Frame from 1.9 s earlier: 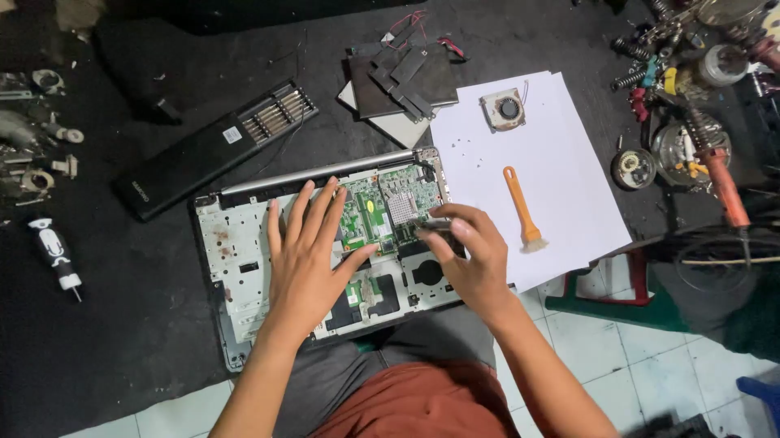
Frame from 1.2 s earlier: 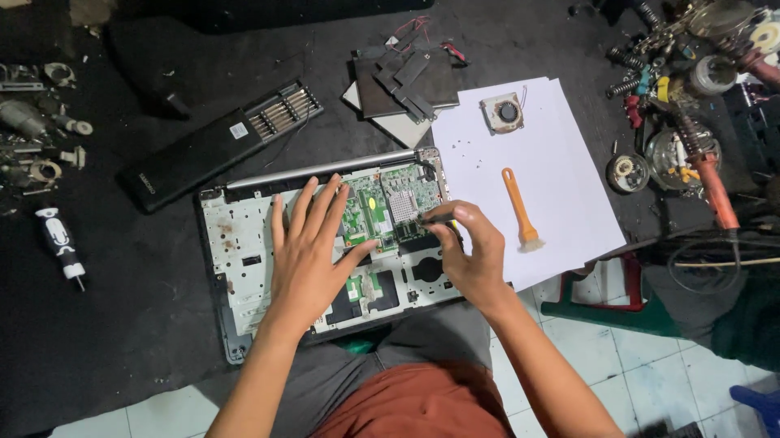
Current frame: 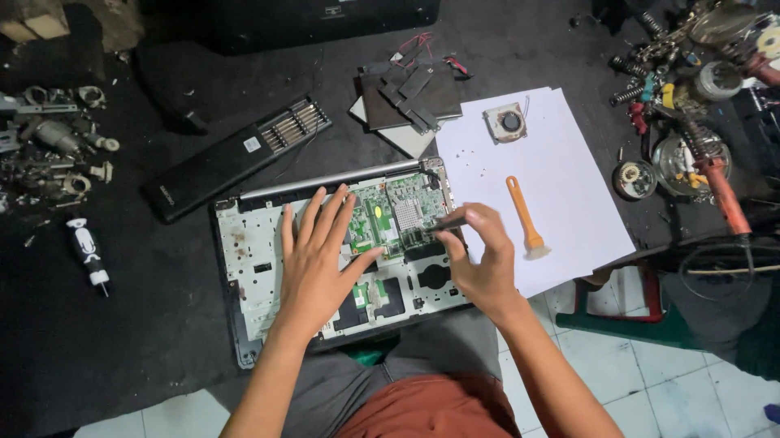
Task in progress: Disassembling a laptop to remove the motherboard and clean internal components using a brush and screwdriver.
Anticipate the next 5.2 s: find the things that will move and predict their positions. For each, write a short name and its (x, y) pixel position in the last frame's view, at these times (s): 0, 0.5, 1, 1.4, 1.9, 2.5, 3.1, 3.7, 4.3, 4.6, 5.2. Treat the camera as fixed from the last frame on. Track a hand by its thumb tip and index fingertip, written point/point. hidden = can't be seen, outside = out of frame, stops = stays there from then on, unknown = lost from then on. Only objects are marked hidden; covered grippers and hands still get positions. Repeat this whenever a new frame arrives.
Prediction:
black precision screwdriver: (446, 223) (451, 223) (472, 218) (529, 230) (593, 274) (528, 212) (414, 168) (405, 172) (411, 176) (413, 172) (406, 176)
left hand: (385, 250)/(355, 198) (374, 244)/(358, 204) (404, 258)/(406, 235) (445, 249)/(452, 249) (480, 170)/(479, 165) (393, 263)/(384, 209) (389, 268)/(379, 220) stops
right hand: (443, 232)/(470, 207) (444, 234)/(472, 209) (454, 231)/(503, 204) (505, 237)/(588, 210) (574, 277)/(651, 265) (490, 224)/(566, 202) (402, 184)/(429, 148) (399, 189)/(413, 154) (397, 189)/(419, 152) (409, 188)/(431, 151) (398, 191)/(419, 151)

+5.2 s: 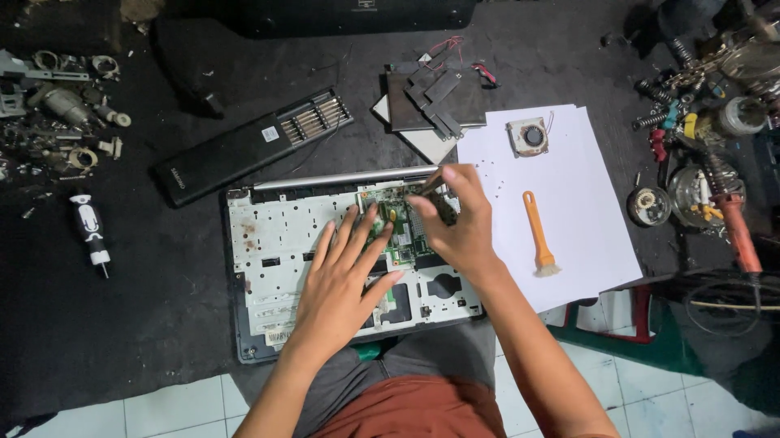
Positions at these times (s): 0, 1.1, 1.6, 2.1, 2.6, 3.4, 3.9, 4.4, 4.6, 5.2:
black precision screwdriver: (430, 184) (576, 262) (499, 377) (487, 363) (486, 364) (483, 362) (485, 362) (479, 362) (479, 362) (552, 268)
small silver heatsink: (417, 223) (417, 223) (417, 223) (417, 223) (417, 223) hidden hidden (426, 216) (429, 218) (384, 284)
left hand: (402, 273)/(393, 228) (406, 210)/(404, 202) (410, 206)/(406, 199) (404, 206)/(404, 198) (402, 201)/(395, 199) (499, 181)/(492, 182) (493, 182)/(491, 176) (426, 241)/(442, 201) (434, 240)/(442, 212) (396, 296)/(396, 263)
right hand: (418, 197)/(449, 160) (501, 268)/(602, 224) (476, 385)/(475, 331) (469, 368)/(466, 319) (468, 368)/(466, 319) (467, 366)/(466, 319) (467, 367)/(466, 319) (464, 365)/(466, 317) (465, 364)/(468, 317) (521, 273)/(531, 230)

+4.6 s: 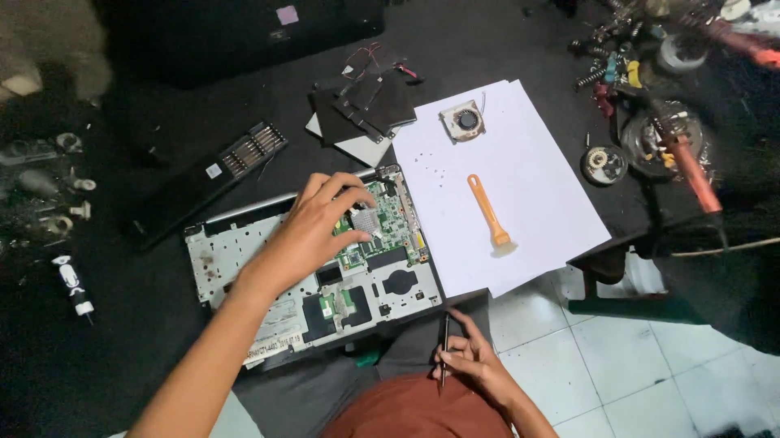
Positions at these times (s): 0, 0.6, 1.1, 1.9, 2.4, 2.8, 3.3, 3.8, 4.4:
black precision screwdriver: (444, 352) (462, 245) (425, 250) stops
orange-handled brush: (490, 217) (490, 217) (486, 214) (413, 304) (413, 288) (363, 318) (406, 289) (383, 342) (367, 328)
small silver heatsink: (364, 220) (332, 291) (339, 288) (357, 302) (330, 300) (326, 302) (328, 307) (308, 309) (327, 327)
left hand: (369, 240)/(372, 213) (337, 300)/(339, 268) (326, 301)/(336, 259) (351, 329)/(349, 279) (336, 321)/(325, 270) (294, 313)/(321, 285) (303, 303)/(327, 281) (287, 304)/(308, 300) (289, 298)/(354, 272)
right hand: (442, 356)/(446, 309) (464, 257)/(465, 213) (472, 219)/(503, 231) (401, 297)/(401, 302) (398, 280)/(398, 278) (350, 315)/(351, 321) (392, 285)/(386, 288) (370, 340)/(379, 361) (353, 318)/(356, 325)

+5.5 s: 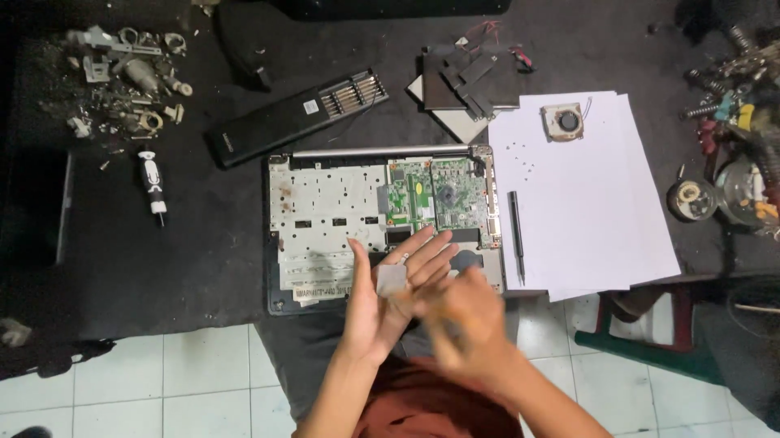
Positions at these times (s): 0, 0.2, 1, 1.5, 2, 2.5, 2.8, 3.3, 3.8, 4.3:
orange-handled brush: (441, 318) (447, 293) (464, 316) (497, 310) (488, 270) (504, 259) (443, 320) (453, 310) (463, 295) (451, 290)
small silver heatsink: (391, 281) (402, 290) (390, 280) (414, 273) (421, 292) (414, 282) (406, 273) (395, 265) (402, 267) (409, 272)
left hand: (351, 241)/(434, 229) (370, 251)/(443, 235) (346, 246)/(411, 252) (403, 270)/(415, 242) (438, 303)/(433, 256) (424, 287)/(429, 255) (391, 260)/(407, 263) (375, 258)/(391, 255) (383, 262)/(396, 259) (389, 268)/(403, 267)
right hand: (432, 307)/(420, 313) (437, 288)/(429, 289) (454, 308)/(448, 314) (486, 307)/(484, 306) (475, 256)/(479, 275) (489, 250)/(491, 256) (429, 314)/(435, 325) (444, 300)/(454, 317) (452, 282)/(460, 296) (441, 282)/(450, 299)

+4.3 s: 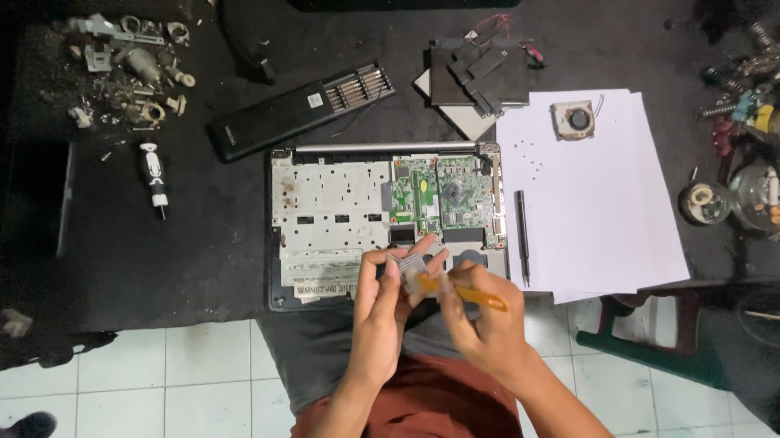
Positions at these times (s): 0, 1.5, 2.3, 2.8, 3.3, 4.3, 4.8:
orange-handled brush: (456, 291) (447, 309) (442, 300) (450, 309) (450, 299) (451, 318) (434, 308)
small silver heatsink: (413, 271) (399, 288) (393, 284) (388, 287) (397, 286) (391, 280) (394, 281)
left hand: (392, 267)/(407, 267) (356, 253)/(442, 242) (369, 266)/(433, 254) (353, 254)/(423, 243) (350, 266)/(438, 256) (355, 263)/(405, 226) (356, 261)/(424, 237)
right hand: (446, 282)/(454, 300) (434, 300)/(442, 306) (427, 291)/(431, 300) (439, 298)/(438, 306) (436, 291)/(440, 295) (435, 311)/(422, 304) (419, 305)/(415, 309)

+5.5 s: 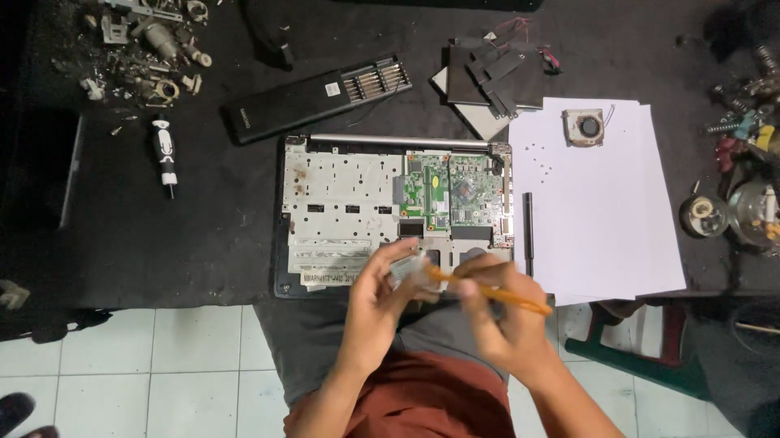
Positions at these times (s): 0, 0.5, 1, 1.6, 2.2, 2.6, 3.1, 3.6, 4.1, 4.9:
orange-handled brush: (481, 290) (488, 283) (462, 303) (582, 242) (568, 238) stops
small silver heatsink: (411, 271) (422, 257) (421, 252) (405, 285) (364, 230) (359, 219) (362, 210) (362, 211) (359, 210) (357, 219)
left hand: (419, 275)/(418, 245) (400, 264)/(419, 239) (407, 262)/(415, 231) (397, 282)/(400, 276) (363, 239)/(360, 217) (361, 221)/(362, 203) (374, 230)/(363, 193) (371, 226)/(361, 195) (371, 227)/(356, 191) (364, 236)/(354, 202)
right hand: (467, 286)/(468, 285) (476, 274)/(476, 284) (445, 295)/(453, 315) (581, 239)/(594, 214) (459, 326)/(457, 324) (474, 318)/(471, 321) (473, 320)/(476, 333) (473, 320)/(472, 329) (473, 320)/(470, 325) (474, 316)/(469, 314)

